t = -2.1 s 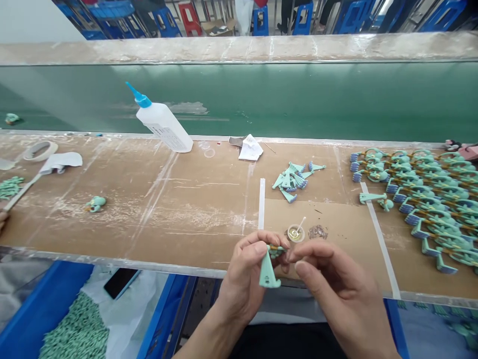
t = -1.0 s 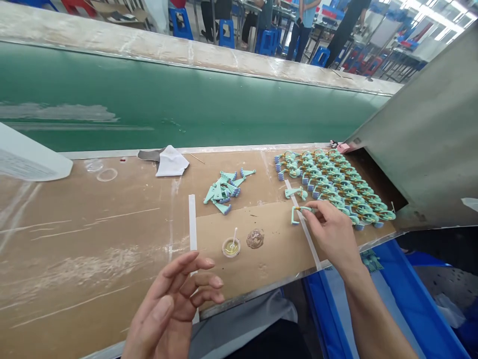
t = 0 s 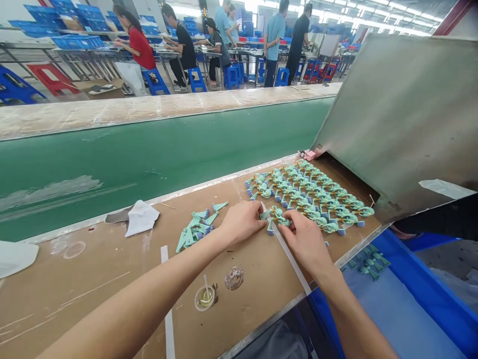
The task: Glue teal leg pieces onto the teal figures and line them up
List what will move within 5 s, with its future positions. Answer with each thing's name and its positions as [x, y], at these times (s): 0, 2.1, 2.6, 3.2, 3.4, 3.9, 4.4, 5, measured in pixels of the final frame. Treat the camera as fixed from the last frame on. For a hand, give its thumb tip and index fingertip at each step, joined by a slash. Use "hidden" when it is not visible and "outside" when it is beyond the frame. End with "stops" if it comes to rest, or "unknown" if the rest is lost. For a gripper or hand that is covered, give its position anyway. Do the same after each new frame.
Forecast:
teal figure with legs: [278, 218] [265, 220] stops
teal and gold figure body: hidden outside [132, 357] outside outside outside outside outside
white cotton swab: [206, 286] [206, 286] [206, 295] [208, 305] [203, 313] [199, 318] [207, 307] [203, 316]
left hand: [262, 223]/[261, 220] outside outside/[133, 330] outside/[167, 337] [152, 358]/[167, 341] [152, 352]/[173, 324] [164, 346]/[173, 329] [188, 341]/[194, 337]
right hand: [283, 225]/[282, 221] [256, 266]/[262, 256] [204, 293]/[208, 298] [210, 300]/[212, 311] [211, 306]/[206, 317] [212, 312]/[201, 328] [210, 304]/[212, 312] [210, 309]/[207, 318]

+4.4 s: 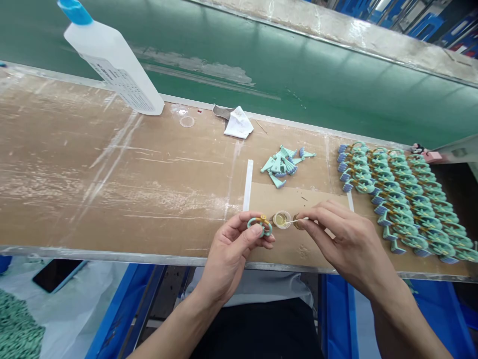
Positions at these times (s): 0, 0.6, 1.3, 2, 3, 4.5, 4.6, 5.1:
teal and gold figure body: [260, 226] [269, 233] [268, 235] [269, 234] [269, 236] [258, 219] [236, 176] [226, 146]
white cotton swab: [295, 221] [304, 227] [296, 230] [298, 227] [298, 231] [288, 210] stops
left hand: [266, 225]/[263, 219] [281, 234]/[280, 235] [282, 237]/[280, 235] [280, 233]/[277, 233] [281, 235]/[279, 236] [265, 217]/[263, 215] [246, 178]/[248, 177] [240, 130]/[240, 133]
right hand: [301, 222]/[299, 228] [314, 225]/[310, 230] [303, 227]/[303, 239] [304, 225]/[303, 233] [303, 228]/[302, 238] [303, 215]/[304, 205] [312, 213]/[311, 204] [318, 168]/[314, 166]

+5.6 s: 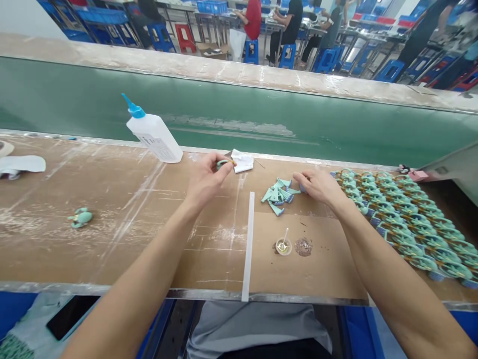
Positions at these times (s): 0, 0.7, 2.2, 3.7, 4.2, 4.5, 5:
teal and gold figure body: [225, 164] [269, 256] [269, 266] [372, 219] stops
teal leg piece: [300, 181] [293, 263] [283, 288] [355, 219] stops
teal and gold figure body: [81, 217] [81, 217] [81, 217] hidden hidden hidden [231, 239]
left hand: [231, 164]/[232, 166] [279, 257]/[280, 254] [284, 266]/[282, 266] unknown
right hand: [293, 177]/[299, 180] [291, 253]/[290, 263] [287, 278]/[283, 289] [367, 215]/[371, 205] [307, 232]/[304, 226] [287, 235]/[286, 239] [290, 242]/[287, 250]

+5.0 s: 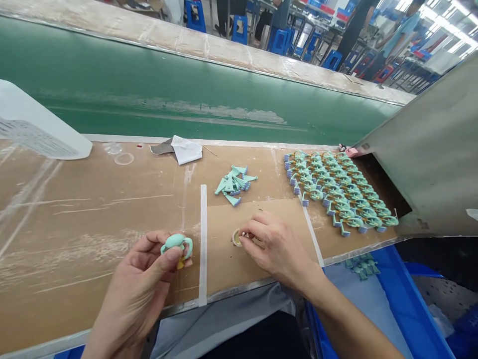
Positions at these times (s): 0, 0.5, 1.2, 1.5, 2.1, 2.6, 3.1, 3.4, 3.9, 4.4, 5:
teal and gold figure body: [177, 248] [182, 261] [190, 262] [210, 265] [208, 267] [211, 268] [213, 264] [213, 264] [214, 267] stops
white cotton swab: [240, 236] [247, 234] [244, 242] [255, 235] [243, 247] [243, 251] [245, 246] [245, 246] [246, 248] stops
left hand: [185, 247]/[171, 239] [197, 254]/[188, 249] [193, 256]/[214, 247] [220, 255]/[233, 251] [234, 261]/[238, 252] [234, 262]/[239, 255] [234, 261]/[239, 257] [234, 262]/[240, 258] [235, 263]/[240, 257] stops
right hand: [245, 235]/[242, 245] [250, 231]/[252, 240] [253, 239]/[247, 248] [260, 234]/[256, 237] [248, 242]/[245, 254] [247, 248]/[244, 258] [250, 243]/[247, 252] [248, 243]/[246, 253] stops

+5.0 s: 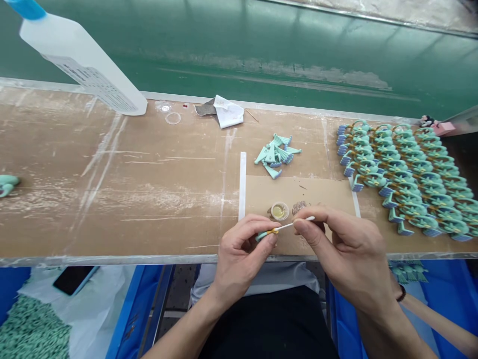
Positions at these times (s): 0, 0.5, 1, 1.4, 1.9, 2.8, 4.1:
teal and gold figure body: [266, 234] [265, 234] [263, 234] [263, 234] [264, 230] [272, 241] [268, 263]
teal leg piece: [272, 172] [272, 172] [272, 172] [275, 169] [301, 222] [292, 255] [248, 300]
white cotton swab: [294, 223] [293, 207] [285, 204] stops
left hand: [278, 235]/[283, 230] [275, 236]/[279, 229] [274, 235]/[278, 230] [272, 236]/[276, 230] [272, 232]/[277, 227] [272, 240]/[286, 235] [250, 258]/[263, 249]
right hand: [298, 219]/[295, 229] [295, 206]/[295, 213] [286, 169]/[282, 170] [283, 175]/[278, 178] [300, 214]/[299, 215] [288, 232]/[291, 250] [278, 271]/[272, 265]

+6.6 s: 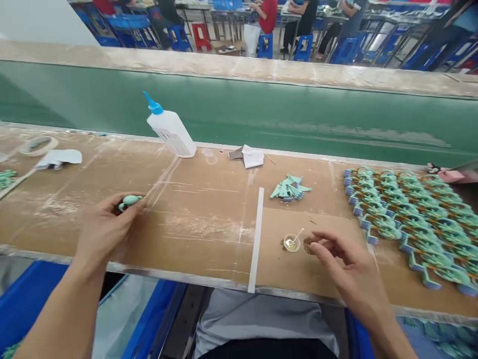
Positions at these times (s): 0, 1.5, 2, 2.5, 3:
teal and gold figure body: hidden [248, 245] [269, 250] [275, 250] [279, 253]
white cotton swab: [297, 236] [297, 247] [316, 242] [303, 252] [300, 256]
right hand: [314, 243]/[312, 235] [309, 248]/[298, 254] [317, 241]/[311, 243] [306, 246]/[301, 255] [301, 250]/[302, 262]

